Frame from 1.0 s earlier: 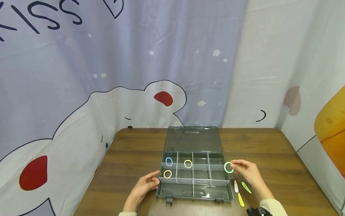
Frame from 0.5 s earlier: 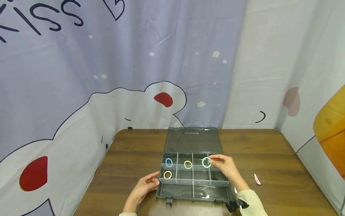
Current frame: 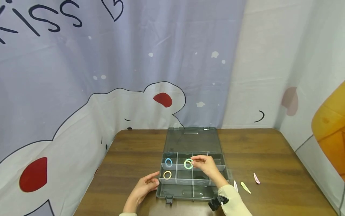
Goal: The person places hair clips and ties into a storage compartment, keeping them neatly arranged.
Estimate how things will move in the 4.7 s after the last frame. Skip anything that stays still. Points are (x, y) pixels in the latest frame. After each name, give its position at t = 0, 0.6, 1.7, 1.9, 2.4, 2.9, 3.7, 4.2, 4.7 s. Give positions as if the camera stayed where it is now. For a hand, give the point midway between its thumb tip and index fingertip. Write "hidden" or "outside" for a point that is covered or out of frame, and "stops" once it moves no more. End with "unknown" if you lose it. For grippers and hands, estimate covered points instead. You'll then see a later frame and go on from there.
mint green hair tie: (189, 164) (183, 167) (180, 174) (180, 173) (184, 174) stops
right hand: (190, 160) (183, 163) (180, 169) (180, 168) (188, 162) (205, 156) (241, 163) (256, 172) (253, 175)

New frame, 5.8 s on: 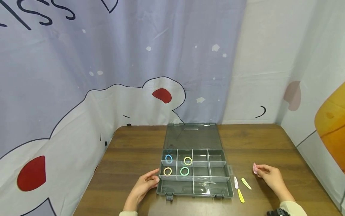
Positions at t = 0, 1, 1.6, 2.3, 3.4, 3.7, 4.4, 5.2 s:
pink hair clip: (255, 169) (237, 158) (219, 151) (200, 150) (196, 158) stops
right hand: (252, 168) (234, 156) (216, 149) (198, 149) (195, 155) (196, 153) (214, 146) (237, 161)

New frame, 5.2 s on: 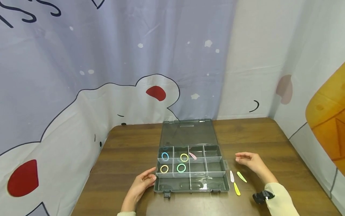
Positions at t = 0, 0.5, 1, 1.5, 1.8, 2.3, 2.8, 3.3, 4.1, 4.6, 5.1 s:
light green hair clip: (241, 176) (241, 176) (241, 175) (241, 174) (242, 170) (238, 156) (226, 147) (214, 145) (207, 150) (206, 152) (208, 155)
right hand: (233, 156) (238, 169) (236, 174) (238, 173) (239, 167) (235, 154) (223, 145) (212, 143) (204, 149) (205, 150) (206, 147)

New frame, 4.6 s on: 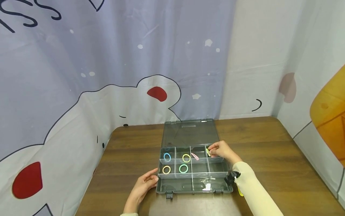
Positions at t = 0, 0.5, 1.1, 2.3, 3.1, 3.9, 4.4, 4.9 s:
white hair clip: (235, 177) (235, 177) (235, 177) (235, 177) (235, 176) (235, 168) (239, 159) (230, 152)
right hand: (207, 151) (208, 148) (224, 146) (232, 170) (230, 173) (233, 168) (236, 158) (227, 152)

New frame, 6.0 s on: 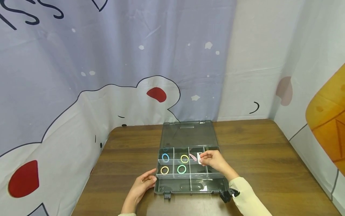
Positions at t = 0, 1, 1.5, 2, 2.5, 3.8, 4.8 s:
white hair clip: (199, 158) (194, 168) stops
yellow hair clip: (237, 190) (237, 190) (237, 190) (237, 190) (237, 190) (237, 189) (238, 174)
right hand: (197, 158) (191, 166) (198, 158) (216, 152) (229, 160) (233, 185) (235, 172)

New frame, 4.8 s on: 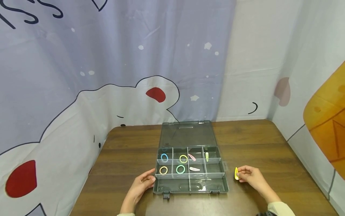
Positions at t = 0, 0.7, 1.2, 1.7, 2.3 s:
yellow hair clip: (237, 173) (226, 159) (214, 160) (209, 164) (208, 166)
right hand: (234, 172) (223, 158) (212, 158) (207, 162) (207, 164)

